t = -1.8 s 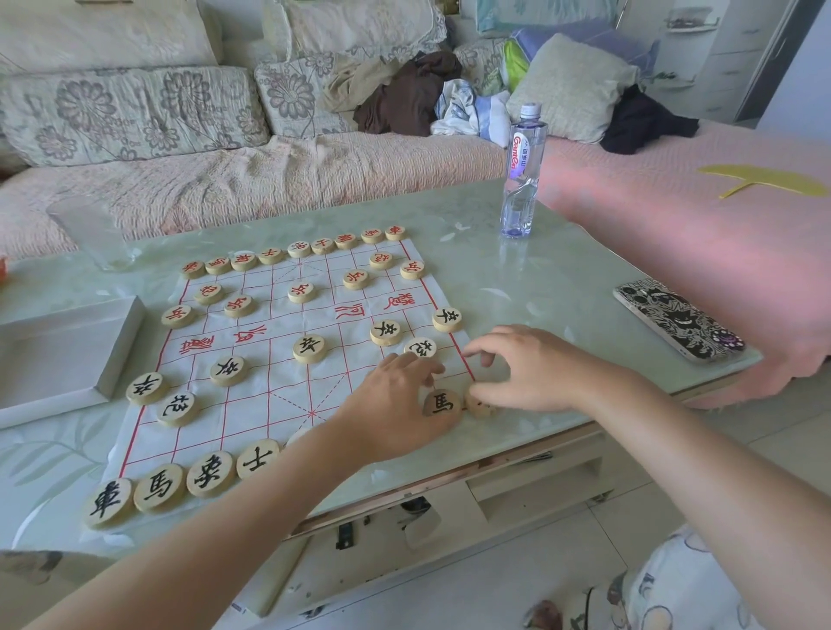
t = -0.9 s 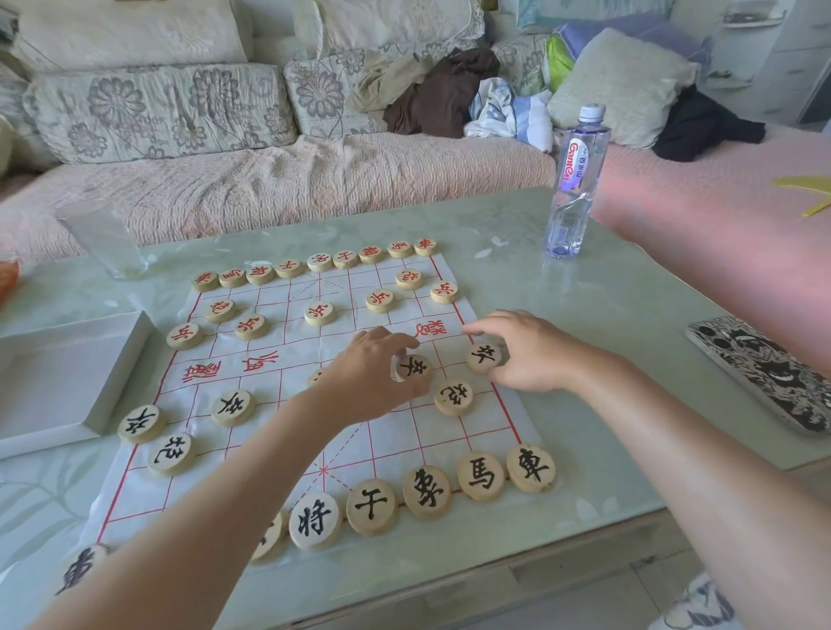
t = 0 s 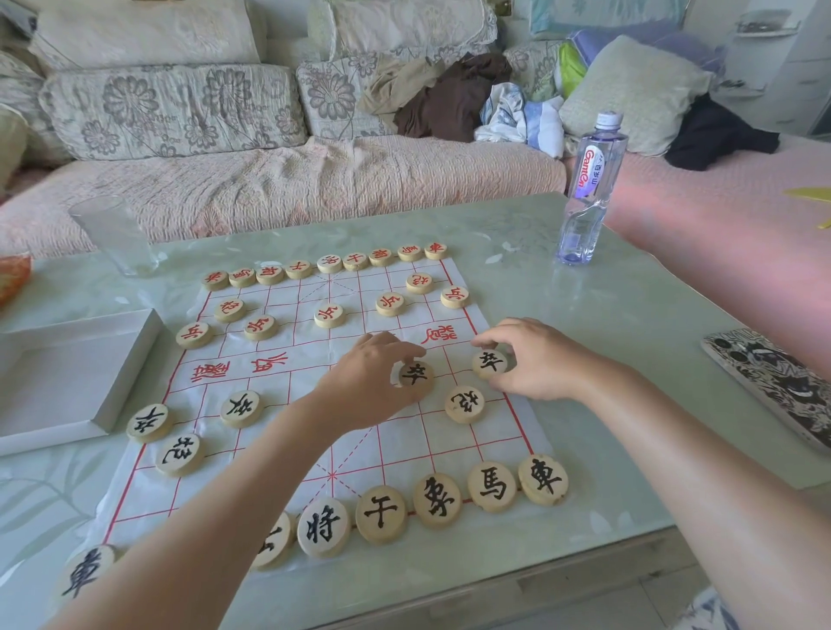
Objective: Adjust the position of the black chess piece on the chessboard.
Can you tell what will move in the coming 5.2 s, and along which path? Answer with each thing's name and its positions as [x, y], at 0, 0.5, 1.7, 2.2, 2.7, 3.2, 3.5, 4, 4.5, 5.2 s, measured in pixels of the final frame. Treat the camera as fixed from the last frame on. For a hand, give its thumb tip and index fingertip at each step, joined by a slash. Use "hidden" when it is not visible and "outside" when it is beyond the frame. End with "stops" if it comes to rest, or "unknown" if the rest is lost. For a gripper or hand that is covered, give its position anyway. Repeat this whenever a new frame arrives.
left hand: [428, 382]/[425, 346] [432, 385]/[418, 347] [466, 418]/[461, 389] [467, 411]/[463, 376] [429, 380]/[417, 343] [426, 380]/[416, 341] [319, 352]/[331, 329] [256, 404]/[263, 357] [240, 423]/[246, 376] [119, 399]/[165, 378]
right hand: [489, 375]/[469, 336] [486, 371]/[469, 333] [461, 426]/[446, 383] [462, 415]/[461, 391] [480, 375]/[475, 340] [479, 374]/[469, 324] [381, 357]/[366, 333] [331, 398]/[314, 364] [285, 387]/[280, 344] [239, 410]/[223, 367]

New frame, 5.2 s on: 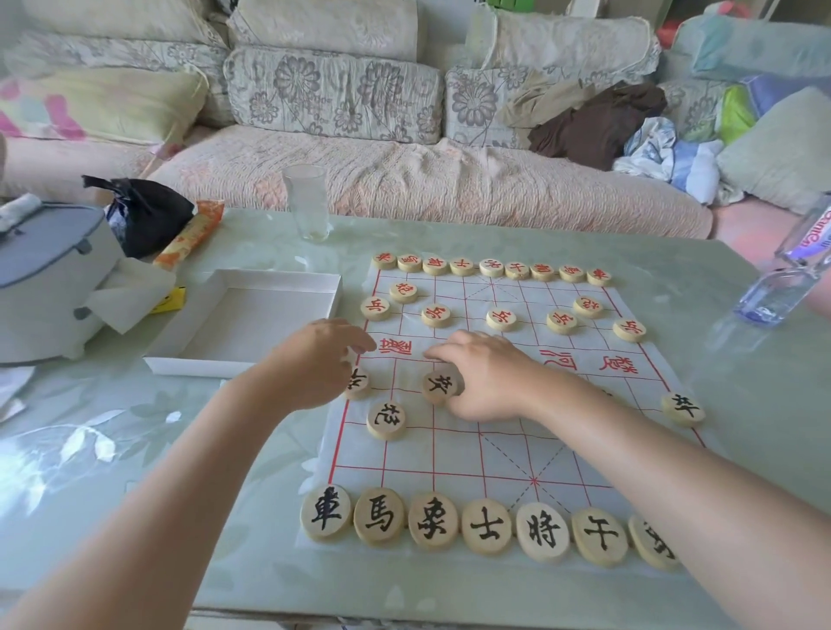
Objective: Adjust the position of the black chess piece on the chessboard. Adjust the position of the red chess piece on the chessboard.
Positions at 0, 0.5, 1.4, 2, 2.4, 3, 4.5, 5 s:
left hand: [340, 354]/[376, 345] [365, 379]/[384, 350] [371, 388]/[371, 352] [363, 389]/[371, 352] [363, 400]/[374, 360] [371, 438]/[373, 395] [364, 382]/[362, 345] [368, 382]/[369, 341]
right hand: [442, 393]/[422, 347] [427, 401]/[420, 355] [419, 400]/[420, 360] [421, 399]/[420, 360] [368, 444]/[385, 397] [379, 434]/[374, 401] [373, 430]/[374, 398] [388, 411]/[382, 355]

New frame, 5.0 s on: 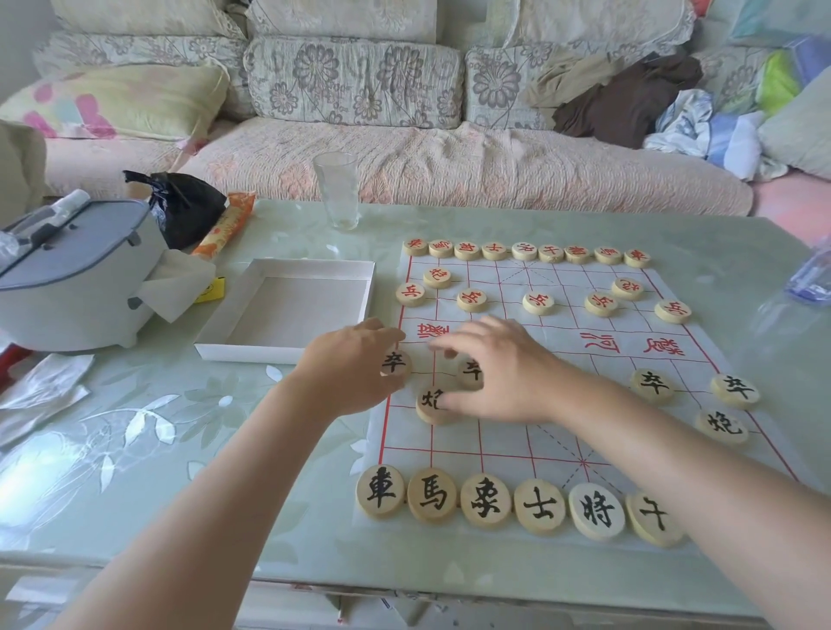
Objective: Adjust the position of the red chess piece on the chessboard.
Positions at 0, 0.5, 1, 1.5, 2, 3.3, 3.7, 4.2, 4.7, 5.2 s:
left hand: [412, 365]/[411, 325] [407, 327]/[406, 299] [418, 285]/[419, 256] [424, 292]/[423, 269] [414, 287]/[420, 268] [420, 286]/[411, 271] [419, 287]/[409, 275] [420, 288]/[407, 276] [430, 282]/[421, 251] [526, 304]/[523, 274]
right hand: [435, 393]/[425, 339] [467, 373]/[460, 334] [496, 298]/[463, 275] [485, 299]/[455, 281] [468, 299]/[458, 272] [469, 297]/[460, 273] [469, 302]/[461, 274] [467, 302]/[458, 277] [502, 282]/[491, 253] [556, 301]/[541, 275]

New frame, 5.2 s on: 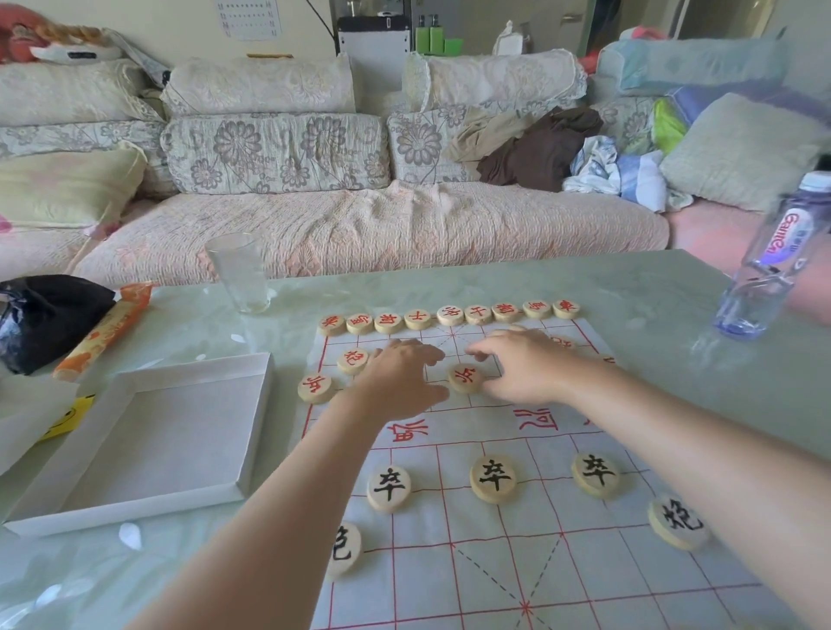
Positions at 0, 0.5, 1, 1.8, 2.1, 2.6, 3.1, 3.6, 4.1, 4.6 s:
left hand: [449, 385]/[444, 349] [458, 377]/[457, 352] [457, 384]/[459, 358] [474, 382]/[466, 352] [488, 383]/[473, 348] [533, 378]/[531, 350] [541, 375]/[529, 347] [557, 376]/[538, 347] [577, 367]/[565, 328] [582, 360]/[567, 322]
right hand: [481, 378]/[464, 347] [471, 375]/[456, 352] [464, 370]/[462, 357] [557, 336]/[533, 325] [551, 368]/[524, 335] [532, 372]/[525, 358] [553, 373]/[534, 357] [644, 360]/[603, 332] [605, 369]/[602, 338] [612, 366]/[599, 334]

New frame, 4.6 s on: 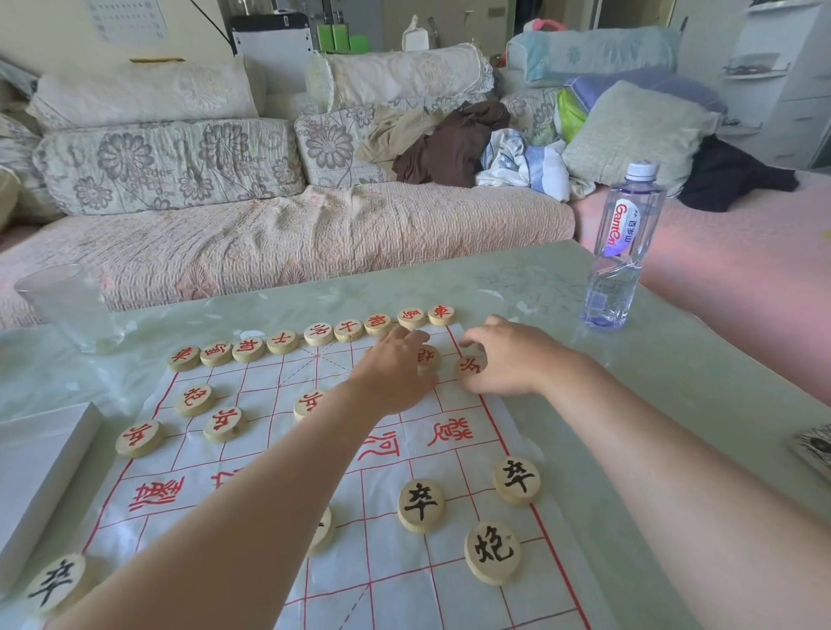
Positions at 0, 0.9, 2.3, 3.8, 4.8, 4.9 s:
round wooden red cannon piece: [426, 357] [425, 358] hidden [376, 365] hidden hidden
left hand: [437, 372]/[426, 332] [435, 357]/[415, 333] [358, 363]/[351, 333] [130, 415]/[160, 398] [154, 356]/[160, 329] [169, 353]/[170, 327]
right hand: [462, 377]/[457, 342] [456, 358]/[449, 327] [392, 355]/[370, 330] [190, 399]/[193, 367] [202, 347]/[206, 324] [197, 352]/[209, 322]

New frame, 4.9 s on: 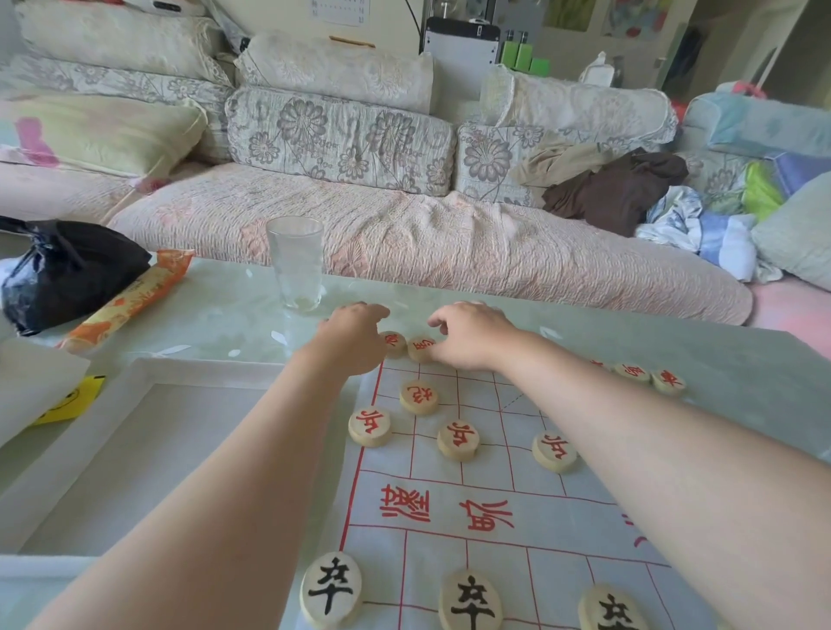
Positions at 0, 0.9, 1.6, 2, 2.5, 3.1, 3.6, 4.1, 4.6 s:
left hand: [385, 336]/[384, 307] [395, 341]/[385, 321] [399, 341]/[388, 311] [398, 339]/[384, 306] [395, 338]/[381, 317] [398, 341]/[384, 312] [408, 331]/[407, 294] [473, 356]/[453, 335] [475, 353]/[457, 333]
right hand: [421, 345]/[426, 315] [432, 351]/[404, 321] [411, 348]/[403, 316] [409, 346]/[411, 319] [413, 351]/[415, 323] [409, 349]/[416, 324] [498, 327]/[471, 308] [477, 355]/[480, 331] [477, 354]/[482, 332]

